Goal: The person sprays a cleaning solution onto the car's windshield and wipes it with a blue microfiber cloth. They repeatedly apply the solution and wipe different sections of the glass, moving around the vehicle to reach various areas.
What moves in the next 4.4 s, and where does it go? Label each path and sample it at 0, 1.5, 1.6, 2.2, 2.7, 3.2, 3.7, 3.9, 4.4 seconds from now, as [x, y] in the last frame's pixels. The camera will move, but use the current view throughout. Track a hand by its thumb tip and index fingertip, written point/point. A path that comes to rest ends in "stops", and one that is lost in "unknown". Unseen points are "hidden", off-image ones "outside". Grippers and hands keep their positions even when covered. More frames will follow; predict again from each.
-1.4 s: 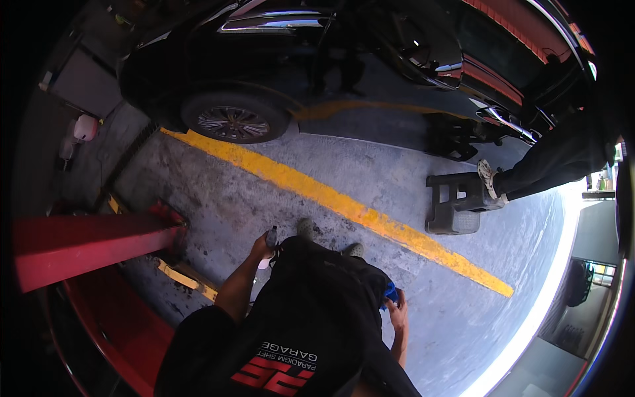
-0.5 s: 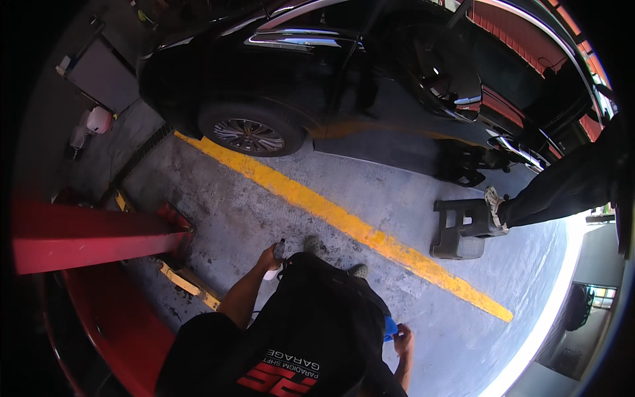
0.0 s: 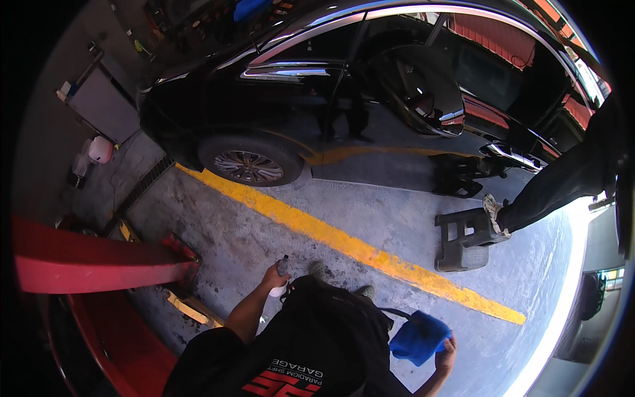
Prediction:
spray bottle with white label: [280, 279] [248, 168] [252, 157] [170, 88] [115, 80] [104, 110] [117, 76] [132, 38] [213, 4]
folded fluffy blue microfiber cloth: [420, 337] [321, 152] [318, 141] [229, 108] [164, 92] [172, 54] stops
thin blue microfiber cloth: [252, 7] [252, 7] [252, 7] [252, 7] [252, 7] [252, 7] outside outside outside
left hand: [290, 276]/[284, 262] [257, 152]/[256, 149] [257, 141]/[256, 138] [193, 76]/[181, 81] [129, 72]/[124, 77] [103, 100]/[103, 103] [92, 73]/[99, 75] [110, 25]/[115, 28] [185, 6]/[193, 2]
right hand: [443, 340]/[442, 330] [341, 125]/[325, 126] [334, 117]/[320, 117] [277, 61]/[267, 65] [166, 62]/[167, 62] [185, 31]/[191, 20] [251, 5]/outside outside outside

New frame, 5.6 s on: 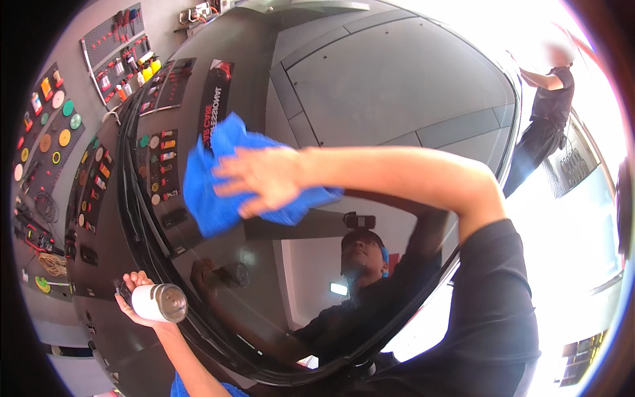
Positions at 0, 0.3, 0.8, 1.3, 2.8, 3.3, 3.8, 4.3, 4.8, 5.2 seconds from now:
spray bottle with white label: [152, 302] [166, 291] [164, 301] [161, 299] [163, 304] [162, 299] [162, 306] [163, 294] stops
thin blue microfiber cloth: [248, 179] [461, 62] [216, 72] [333, 30] [157, 200] [240, 174] [173, 205] [234, 102] [237, 230] [249, 310]
left hand: [118, 297]/[127, 276] [120, 287]/[133, 270] [117, 292]/[132, 279] [116, 289]/[130, 277] [110, 295]/[126, 286] [109, 293]/[123, 284] [110, 294]/[123, 287] [112, 284]/[123, 271] stops
right hand: [247, 199]/[222, 175] [433, 48]/[446, 38] [198, 84]/[202, 73] [319, 32]/[325, 26] [162, 214]/[152, 209] [234, 161]/[219, 149] [178, 209]/[169, 199] [230, 123]/[222, 109] [242, 244]/[217, 230] [248, 306]/[224, 303]

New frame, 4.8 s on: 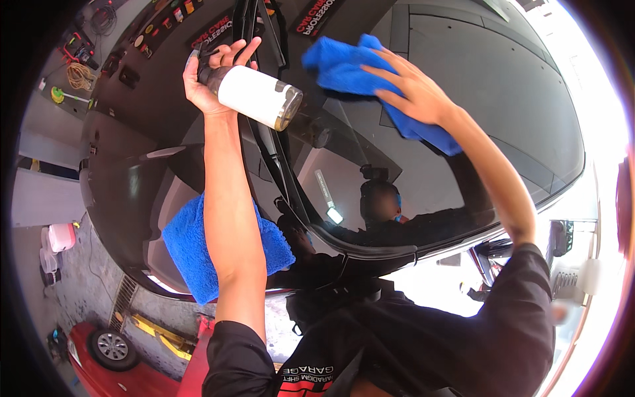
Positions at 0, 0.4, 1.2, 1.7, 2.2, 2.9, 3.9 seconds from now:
spray bottle with white label: [250, 94] [247, 95] [250, 92] [244, 94] [241, 94] [254, 85] [232, 95]
thin blue microfiber cloth: [375, 85] [337, 157] [325, 89] [325, 163] [336, 136] [373, 86] [481, 70]
right hand: [377, 97]/[362, 74] [340, 152]/[315, 138] [324, 127]/[320, 111] [333, 177]/[324, 160] [327, 174]/[304, 157] [350, 108]/[334, 86] [483, 74]/[486, 59]

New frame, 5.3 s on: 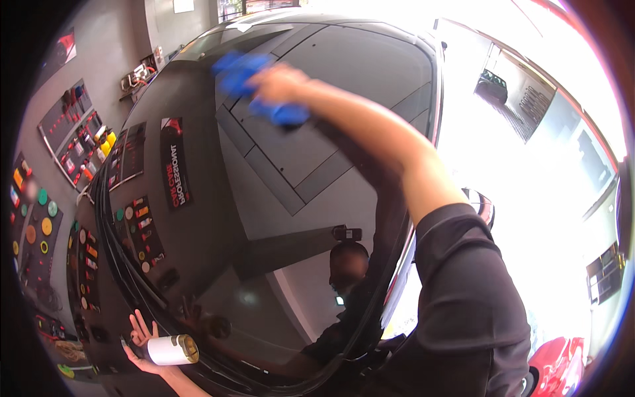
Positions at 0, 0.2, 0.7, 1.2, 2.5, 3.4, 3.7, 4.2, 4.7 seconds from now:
spray bottle with white label: [167, 350] [172, 340] [163, 345] [163, 347] [164, 355] [168, 338] [170, 333] stops
thin blue microfiber cloth: [258, 87] [424, 47] [319, 210] [341, 208] [331, 127] [311, 305] [328, 285] [334, 290] [313, 323]
left hand: [128, 346]/[135, 336] [137, 334]/[140, 324] [125, 346]/[128, 333] [129, 350]/[131, 336] [128, 343]/[136, 336] [131, 345]/[132, 327] [130, 339]/[132, 321] [131, 341]/[136, 326] [130, 336]/[135, 318]
right hand: [265, 102]/[258, 88] [409, 40]/[411, 29] [342, 216]/[316, 205] [367, 224]/[347, 205] [354, 129]/[343, 106] [356, 312]/[329, 302] [367, 330]/[342, 321] [377, 328]/[360, 324] [357, 350]/[343, 345]

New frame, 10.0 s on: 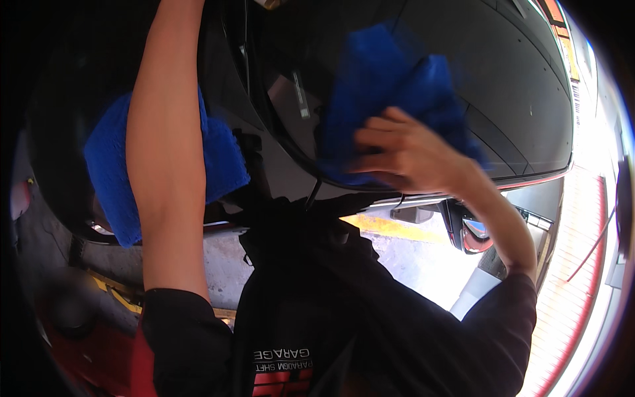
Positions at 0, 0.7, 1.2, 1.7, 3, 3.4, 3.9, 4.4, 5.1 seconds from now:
thin blue microfiber cloth: [395, 107] [324, 23] [314, 59] [319, 51] [447, 66] [396, 32] outside outside outside
right hand: [380, 174]/[360, 169] [279, 47]/[259, 39] [278, 114]/[263, 110] [270, 113]/[266, 101] [414, 86]/[421, 48] [356, 55]/[361, 13] [338, 7]/outside outside outside

